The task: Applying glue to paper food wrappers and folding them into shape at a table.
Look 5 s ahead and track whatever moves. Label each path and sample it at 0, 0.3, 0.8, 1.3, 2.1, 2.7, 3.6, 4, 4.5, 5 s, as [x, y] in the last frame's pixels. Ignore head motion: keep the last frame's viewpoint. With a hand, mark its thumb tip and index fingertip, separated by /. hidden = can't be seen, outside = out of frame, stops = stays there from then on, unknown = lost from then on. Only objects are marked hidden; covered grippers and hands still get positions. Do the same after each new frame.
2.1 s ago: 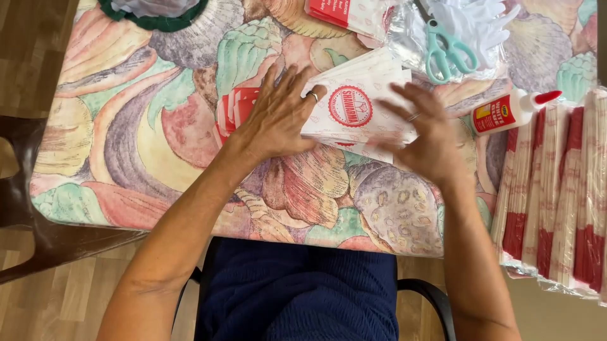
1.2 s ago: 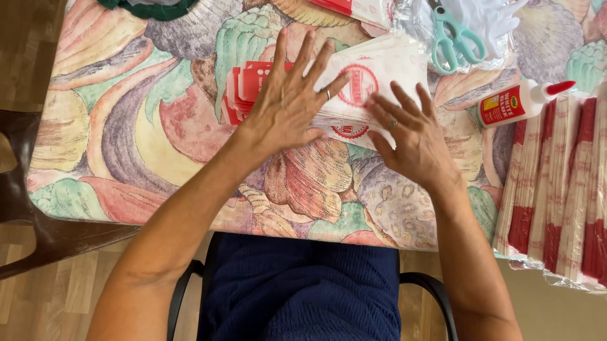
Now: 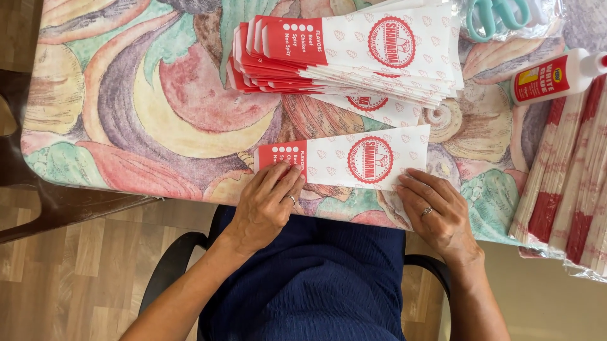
white glue bottle with red nozzle: [551, 78] [551, 78] [551, 78] [551, 78] [551, 78] [551, 78] [419, 194] [493, 216] [445, 213] [472, 216]
left hand: [296, 185]/[304, 176] [297, 184]/[304, 175] [323, 208]/[329, 181] [305, 189]/[304, 180] [280, 169]/[270, 141] [294, 179]/[268, 138] [417, 213]/[407, 162] [321, 186]/[327, 171] [324, 158]/[321, 160] [322, 158]/[315, 154]
right hand: [403, 189]/[398, 192] [402, 190]/[399, 192] [356, 179]/[356, 180] [356, 183]/[368, 135] [354, 186]/[378, 129] [438, 134]/[463, 127] [426, 207]/[427, 191] [490, 227]/[515, 221] [445, 220]/[466, 222] [473, 219]/[488, 248]

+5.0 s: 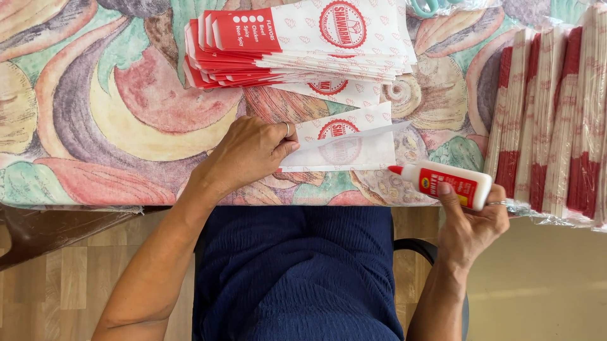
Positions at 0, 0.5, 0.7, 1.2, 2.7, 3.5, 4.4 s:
white glue bottle with red nozzle: [446, 184] [425, 180] [406, 177] [371, 172] [427, 179] [327, 163] [349, 203]
left hand: [293, 145]/[287, 142] [295, 141]/[285, 147] [296, 138]/[285, 148] [296, 137]/[284, 144] [296, 131]/[287, 133] [303, 137]/[298, 136] [292, 173]/[307, 168]
right hand: [443, 183]/[461, 208] [424, 180]/[445, 176] [404, 179]/[424, 174] [366, 178]/[385, 170] [418, 179]/[440, 200] [315, 171]/[339, 153] [362, 196]/[352, 167]

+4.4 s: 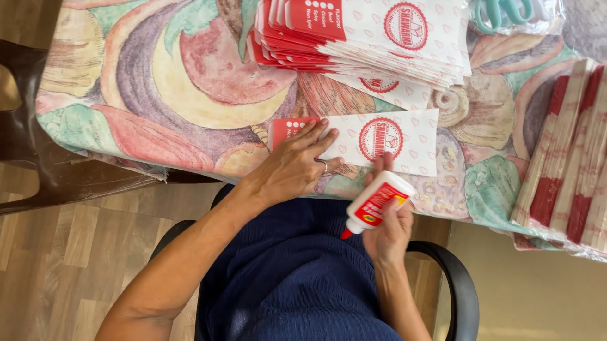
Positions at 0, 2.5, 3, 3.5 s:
red and white shawarma paper wrapper: [357, 140] [154, 76] stops
red and white shawarma paper wrapper: [379, 23] hidden hidden [357, 152]
left hand: [328, 164]/[343, 162] [296, 50]/[299, 72] [337, 67]/[332, 75] [311, 173]/[306, 169]

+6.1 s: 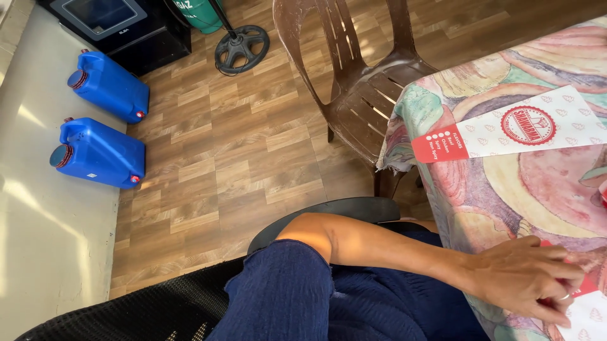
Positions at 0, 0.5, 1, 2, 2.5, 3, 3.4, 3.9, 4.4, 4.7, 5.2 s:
red and white shawarma paper wrapper: [509, 131] [509, 131] [509, 131] [462, 103] [410, 106] [370, 135] [402, 99] [511, 101] [514, 132] stops
red and white shawarma paper wrapper: [590, 308] outside [564, 324] hidden hidden hidden hidden outside outside outside outside
left hand: [570, 322]/[546, 304] [538, 287]/[582, 283] [506, 168]/[533, 145] [424, 153]/[417, 125] [403, 187]/[403, 142] [354, 160]/[356, 152] [369, 115]/[372, 98] [480, 91]/[494, 69] [551, 290]/[550, 288] [536, 295]/[542, 297] [549, 299]/[550, 300]

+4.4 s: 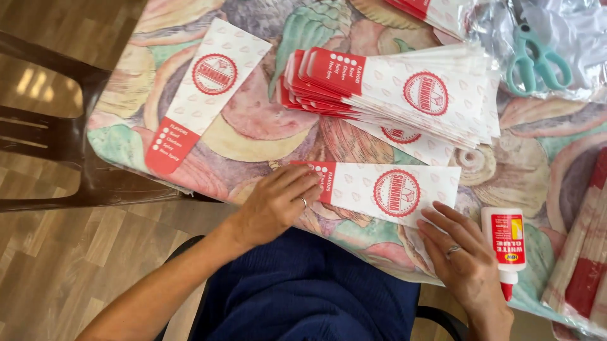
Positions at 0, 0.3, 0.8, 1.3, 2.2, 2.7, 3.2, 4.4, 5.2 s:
white glue bottle with red nozzle: [506, 242] [506, 242] [506, 242] [506, 242] [506, 242] [524, 249] [546, 256] [387, 227] [501, 275]
left hand: [316, 192]/[316, 190] [318, 198]/[322, 195] [323, 196]/[323, 196] [331, 203]/[339, 203] [317, 194]/[310, 157] [319, 197]/[325, 156] [334, 215]/[328, 199] [347, 174]/[340, 173] [344, 170]/[326, 175]
right hand: [423, 234]/[419, 222] [423, 233]/[419, 227] [424, 228]/[422, 225] [388, 208]/[386, 206] [392, 218]/[417, 165] [477, 200]/[501, 184] [574, 258]/[569, 272] [391, 231]/[422, 222] [515, 281]/[536, 303]

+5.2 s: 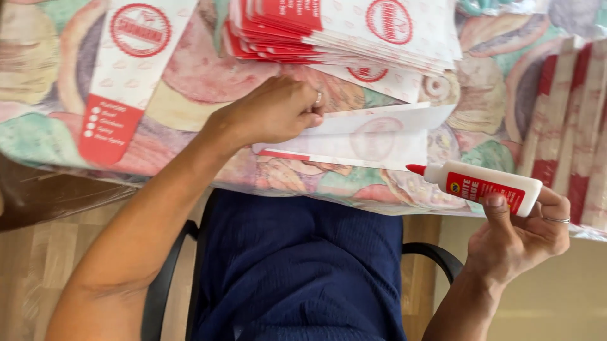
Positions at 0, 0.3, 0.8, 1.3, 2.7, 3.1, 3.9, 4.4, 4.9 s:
red and white shawarma paper wrapper: [346, 137] [348, 136] [346, 138] [353, 135] [276, 131] [133, 61] [138, 67] stops
red and white shawarma paper wrapper: [358, 16] [358, 16] [358, 16] [358, 16] [358, 16] [358, 16] [360, 135] [359, 138] [364, 140]
white glue bottle with red nozzle: [482, 189] [477, 187] [457, 193] [362, 203] [483, 192] [475, 124] [478, 151] [478, 151] [465, 149]
left hand: [317, 120]/[299, 128] [312, 120]/[312, 124] [304, 157]/[307, 162] [318, 164]/[318, 159] [243, 134]/[242, 139] [153, 59]/[134, 23] [300, 152]/[307, 150] [295, 155]/[304, 152] [299, 149]/[296, 161]
right hand: [492, 192]/[511, 207] [483, 188]/[500, 204] [488, 195]/[476, 174] [375, 193]/[361, 175] [508, 172]/[493, 179] [446, 126]/[482, 96] [388, 169]/[390, 153] [412, 178]/[406, 170] [467, 159]/[496, 138]

